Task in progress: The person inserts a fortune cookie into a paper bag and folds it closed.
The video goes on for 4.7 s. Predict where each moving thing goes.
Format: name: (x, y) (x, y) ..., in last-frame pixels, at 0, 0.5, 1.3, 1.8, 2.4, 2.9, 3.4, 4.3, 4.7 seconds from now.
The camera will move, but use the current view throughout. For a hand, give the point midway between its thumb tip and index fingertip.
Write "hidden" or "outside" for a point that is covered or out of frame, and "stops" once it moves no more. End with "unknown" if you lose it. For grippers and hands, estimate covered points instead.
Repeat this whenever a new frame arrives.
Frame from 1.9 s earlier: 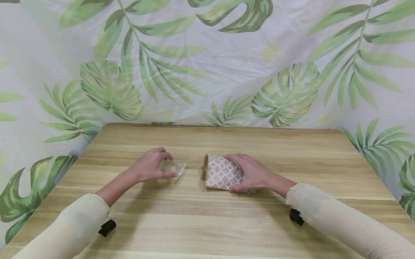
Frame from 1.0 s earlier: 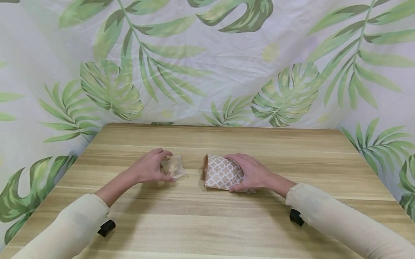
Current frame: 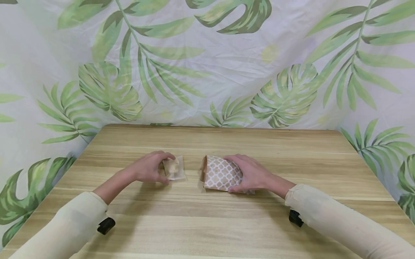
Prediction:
fortune cookie in clear wrapper: (174, 168) (181, 164) (193, 161) (193, 164) (194, 171) (195, 171) (199, 171) (202, 169) (204, 168)
left hand: (166, 170) (172, 166) (183, 162) (183, 164) (185, 169) (184, 169) (188, 169) (197, 169) (200, 169)

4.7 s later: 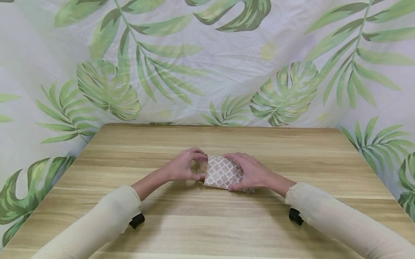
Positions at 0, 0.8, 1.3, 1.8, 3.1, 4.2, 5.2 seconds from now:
left hand: (199, 168) (190, 163) (193, 164) (199, 165) stops

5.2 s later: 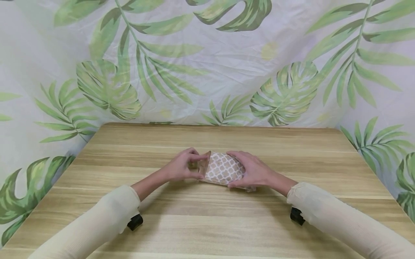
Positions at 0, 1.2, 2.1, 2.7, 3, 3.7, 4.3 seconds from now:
fortune cookie in clear wrapper: (205, 166) hidden hidden hidden hidden (224, 142) (224, 144)
brown and white patterned paper bag: (227, 170) (230, 177) (227, 177) (226, 171) (226, 165) (225, 157) (224, 156)
left hand: (199, 167) (190, 162) (202, 164) (206, 159) (206, 152) (208, 148) (206, 148)
right hand: (220, 167) (229, 160) (226, 159) (227, 154) (228, 150) stops

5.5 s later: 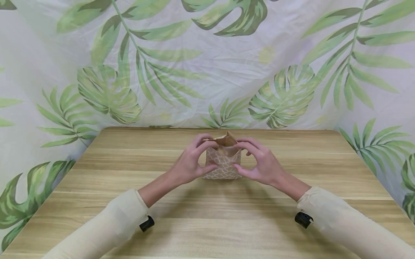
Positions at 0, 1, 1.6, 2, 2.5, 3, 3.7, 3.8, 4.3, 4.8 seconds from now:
brown and white patterned paper bag: (223, 158) (225, 162) (224, 161) (223, 161) (223, 162) (224, 162) (223, 162) (223, 162) (224, 167) (225, 171)
left hand: (210, 156) (215, 145) (214, 143) (214, 144) (214, 143) (215, 144) (214, 147) (213, 147) (212, 147) (210, 151)
right hand: (227, 155) (223, 144) (227, 151) (227, 154) (231, 155) (226, 145) (226, 144) (226, 144) (230, 145) (231, 150)

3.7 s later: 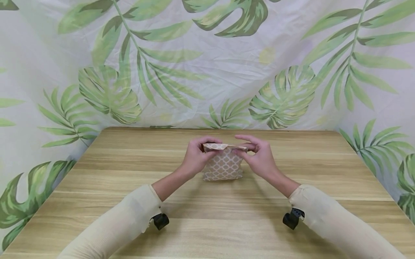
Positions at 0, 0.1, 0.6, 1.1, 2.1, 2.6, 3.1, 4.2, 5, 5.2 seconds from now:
brown and white patterned paper bag: (224, 163) (224, 163) (225, 167) (226, 171) (226, 173) (225, 170) (226, 169) (227, 170) stops
left hand: (214, 147) (214, 147) (213, 147) (210, 151) (216, 151) (216, 152) (214, 152) (221, 150) (233, 147) (235, 147)
right hand: (227, 144) (227, 144) (230, 145) (231, 150) (231, 150) (228, 151) (232, 150) (234, 148) stops

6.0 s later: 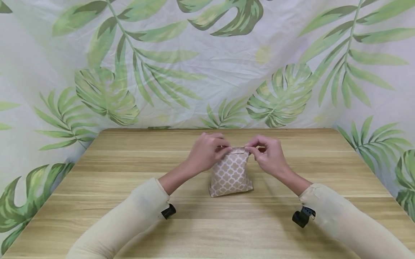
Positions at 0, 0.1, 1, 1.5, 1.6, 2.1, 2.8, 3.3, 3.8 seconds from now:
left hand: (223, 149) (219, 149) (215, 148) (237, 149) (237, 149) (225, 150) (208, 152) stops

